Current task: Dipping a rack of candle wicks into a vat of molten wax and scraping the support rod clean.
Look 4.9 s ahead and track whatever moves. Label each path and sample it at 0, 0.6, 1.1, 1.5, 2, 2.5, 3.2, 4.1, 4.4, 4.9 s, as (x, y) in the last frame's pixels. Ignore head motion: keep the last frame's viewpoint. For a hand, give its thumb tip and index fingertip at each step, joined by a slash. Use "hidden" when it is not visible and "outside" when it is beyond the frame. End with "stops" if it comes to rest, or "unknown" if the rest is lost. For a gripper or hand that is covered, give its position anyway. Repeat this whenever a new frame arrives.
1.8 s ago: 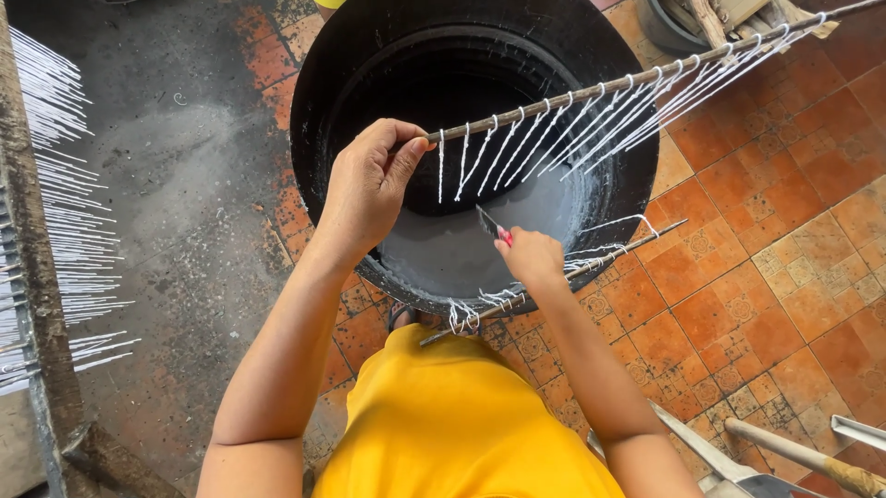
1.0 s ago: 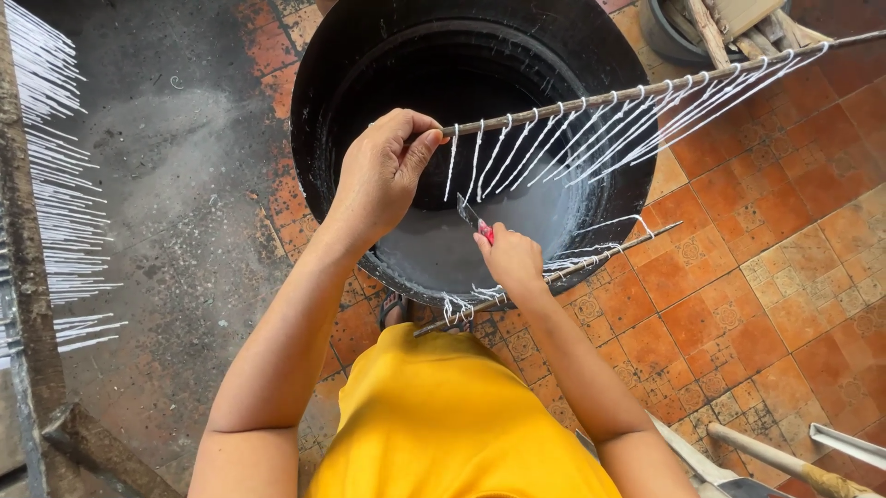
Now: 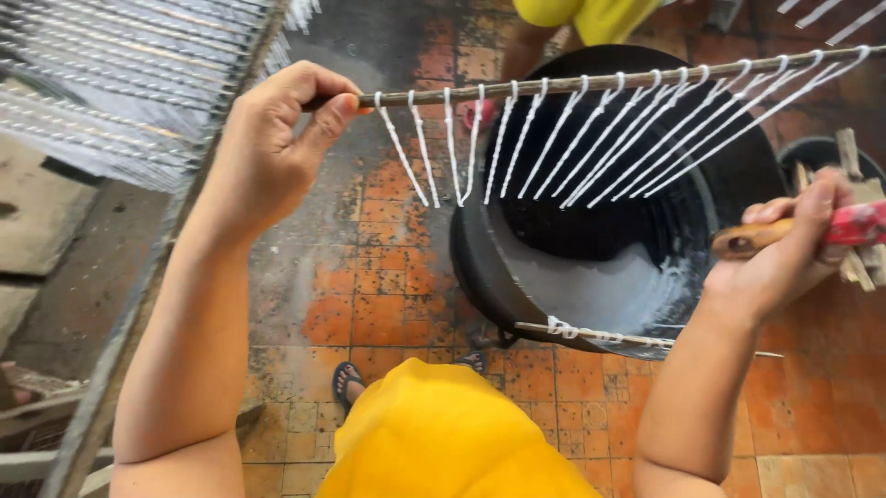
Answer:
wooden rod with white wicks: (623, 80) outside outside outside outside (66, 161) (85, 153) (80, 146) stops
red-handled metal scraper: (847, 225) outside outside outside (134, 113) (213, 171) (206, 165) (3, 178) (10, 206) (94, 209)
left hand: (349, 100)/(358, 106) outside outside outside outside outside outside (9, 210)/(31, 194) (17, 213)/(22, 221) (100, 220)/(95, 222)
right hand: (822, 185)/(822, 186) outside outside outside (109, 118)/(120, 122) (191, 169)/(200, 177) (185, 170)/(195, 172) outside outside/(4, 125) (60, 182)/(62, 138)

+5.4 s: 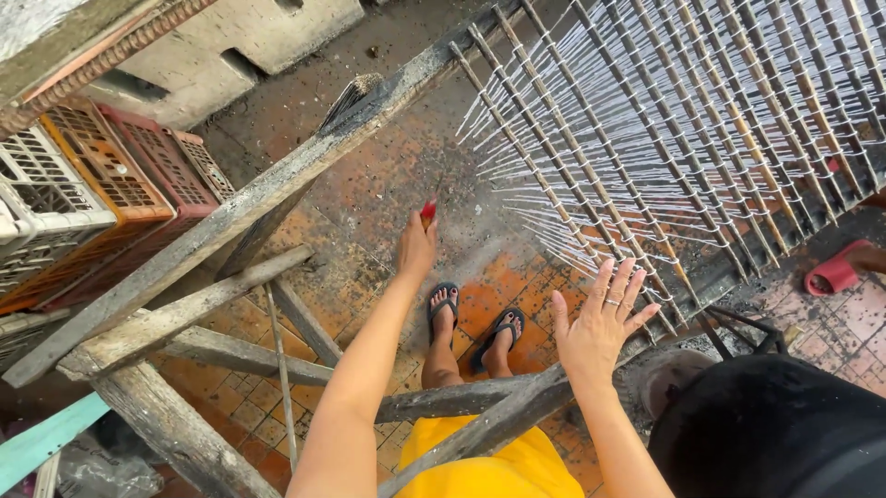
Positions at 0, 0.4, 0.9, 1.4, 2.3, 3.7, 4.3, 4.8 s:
red-handled metal scraper: (429, 210) (444, 215) (444, 284) (752, 286) (878, 248) (766, 268) (842, 259) (778, 288)
wooden rod with white wicks: (591, 163) (591, 163) (591, 163) (591, 163) (591, 163) (638, 177) (649, 186) (675, 199)
left hand: (436, 223)/(426, 221) (450, 236)/(439, 235) (455, 307)/(442, 322) (734, 323)/(718, 312) (692, 200)/(686, 192) (667, 202)/(659, 189) (660, 193)/(646, 179) (663, 196)/(650, 195)
right hand: (554, 292)/(608, 261) (608, 309)/(653, 291) (684, 351)/(700, 349) (738, 313)/(722, 288) (833, 274)/(841, 281) (749, 301)/(767, 295) (802, 291)/(816, 290) (755, 318)/(766, 313)

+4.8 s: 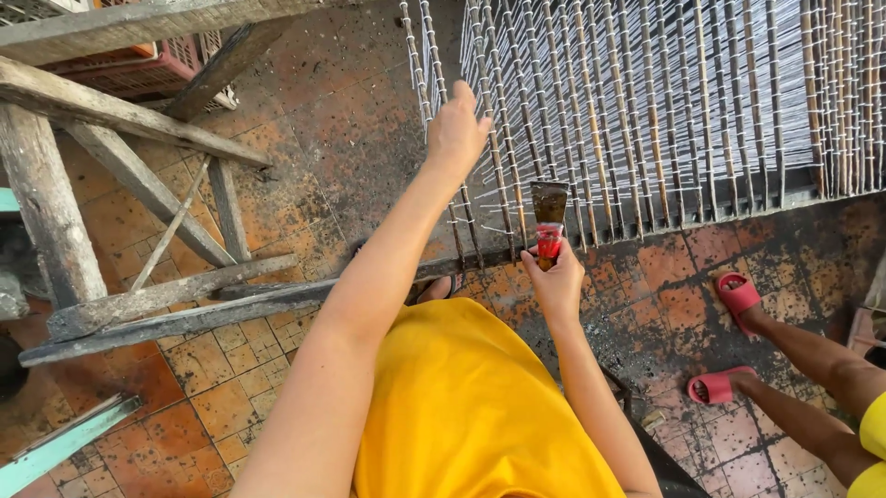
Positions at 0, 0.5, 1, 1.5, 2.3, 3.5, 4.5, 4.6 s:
wooden rod with white wicks: (428, 125) (428, 125) (428, 125) (433, 136) (454, 137) (459, 128) stops
red-handled metal scraper: (548, 235) (553, 239) (553, 241) (596, 237) (587, 240) (603, 260) outside outside
wooden rod with white wicks: (443, 94) (452, 124) (474, 128) stops
left hand: (487, 122)/(473, 111) (460, 130)/(448, 101) (479, 127)/(468, 97) (439, 120)/(421, 126) (454, 124)/(449, 129) (485, 159)/(490, 155) outside outside
right hand: (524, 254)/(535, 254) (526, 253)/(535, 255) (527, 252)/(537, 255) (563, 240)/(568, 247) (561, 239)/(563, 248) (573, 257)/(573, 269) outside outside

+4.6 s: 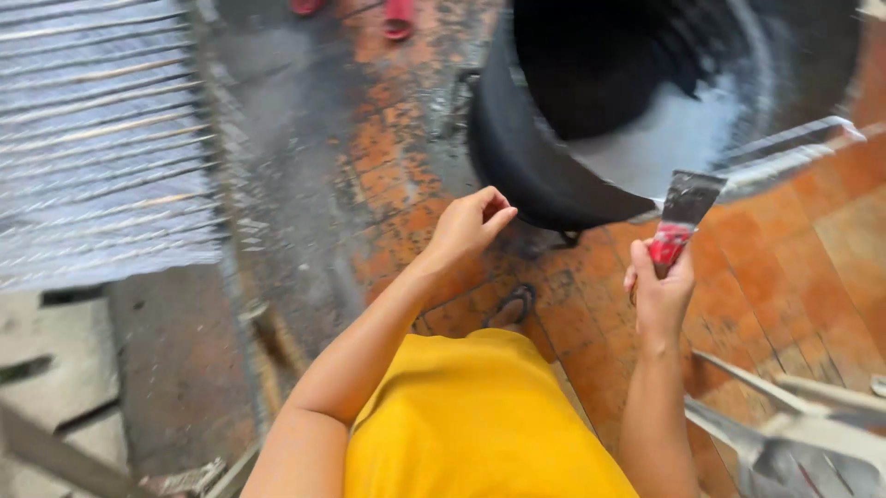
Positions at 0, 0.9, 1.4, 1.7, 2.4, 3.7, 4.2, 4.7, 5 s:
wooden rod with tangled white wicks: (761, 169) (783, 141) outside outside (639, 54) (626, 57) (637, 44) outside outside
red-handled metal scraper: (673, 237) (885, 228) (818, 127) (780, 121) (739, 40) (651, 46) (683, 35) outside outside
left hand: (514, 214)/(506, 212) (751, 160)/(740, 153) outside outside (620, 70)/(614, 68) (601, 80)/(596, 81) (604, 71)/(600, 70) outside outside
right hand: (637, 244)/(646, 248) (850, 228)/(849, 233) (782, 135)/(778, 147) (754, 125)/(746, 141) (717, 49)/(715, 57) (650, 60)/(654, 58) (678, 50)/(681, 50) outside outside

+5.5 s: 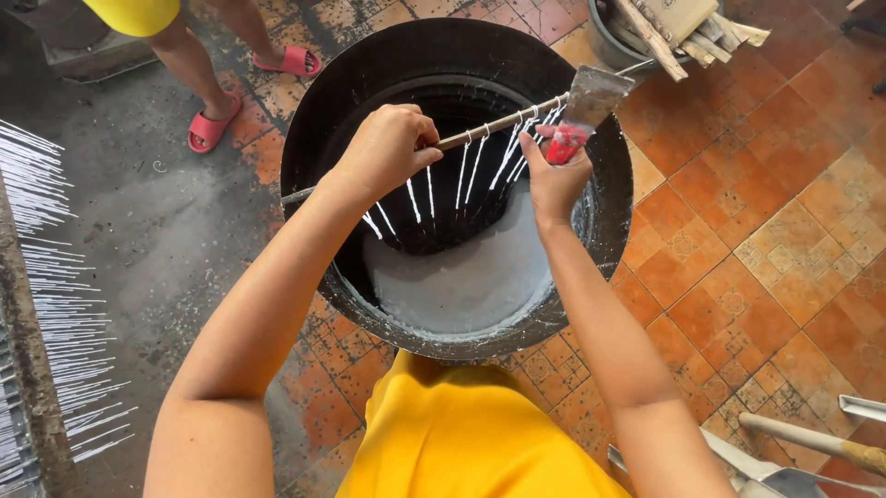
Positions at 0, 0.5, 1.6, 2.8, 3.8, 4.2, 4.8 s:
wooden rod with tangled white wicks: (468, 136) (473, 140) (479, 149) (467, 159) (460, 165) (461, 166) (453, 171)
red-handled metal scraper: (569, 137) (583, 143) (587, 159) (605, 140) (559, 137) (559, 142) (558, 145)
left hand: (435, 155)/(435, 144) (439, 156)/(441, 147) (446, 166)/(447, 154) (434, 177)/(432, 168) (447, 177)/(437, 164) (447, 176)/(436, 161) (388, 170)/(387, 166)
right hand: (521, 136)/(535, 131) (539, 143)/(551, 137) (550, 154)/(552, 136) (578, 143)/(565, 126) (540, 158)/(560, 157) (538, 163)/(544, 154) (538, 167)/(541, 154)

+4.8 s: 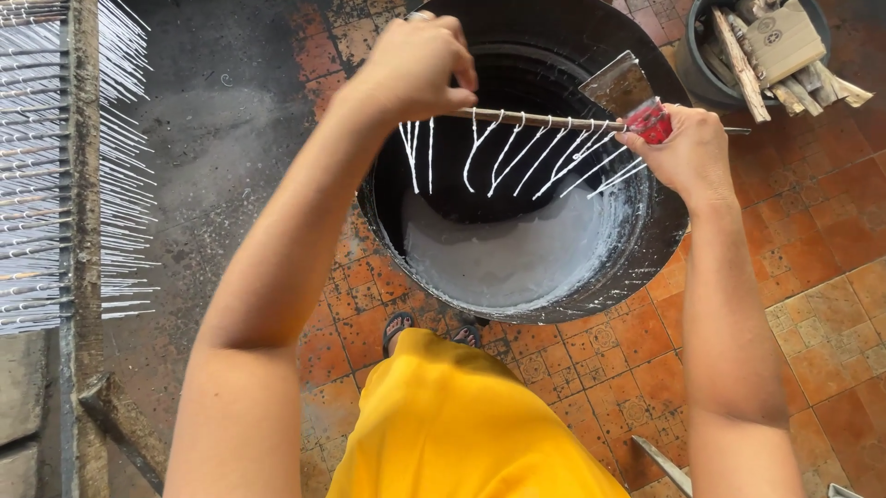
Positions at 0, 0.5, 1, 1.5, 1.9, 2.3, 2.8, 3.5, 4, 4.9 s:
wooden rod with tangled white wicks: (533, 119) (527, 120) (522, 126) (523, 129) (536, 130) (542, 134) (552, 121) (546, 94) (543, 85) (544, 80)
red-handled metal scraper: (644, 119) (649, 123) (644, 128) (644, 130) (648, 133) (627, 133) (611, 198) (547, 206) (624, 175) (572, 182)
left hand: (473, 98)/(472, 94) (437, 110)/(438, 90) (416, 120)/(417, 108) (396, 116)/(397, 120) (404, 118)/(403, 121) (407, 121)/(406, 124) (392, 121)/(391, 118) (370, 101)/(371, 104) stops
right hand: (616, 137)/(623, 126) (620, 142)/(626, 132) (615, 149)/(622, 138) (615, 153)/(622, 141) (616, 155)/(633, 146) (600, 146)/(608, 143) (597, 200)/(602, 202) (541, 211)/(552, 221) (613, 176)/(620, 185) (563, 187)/(569, 194)

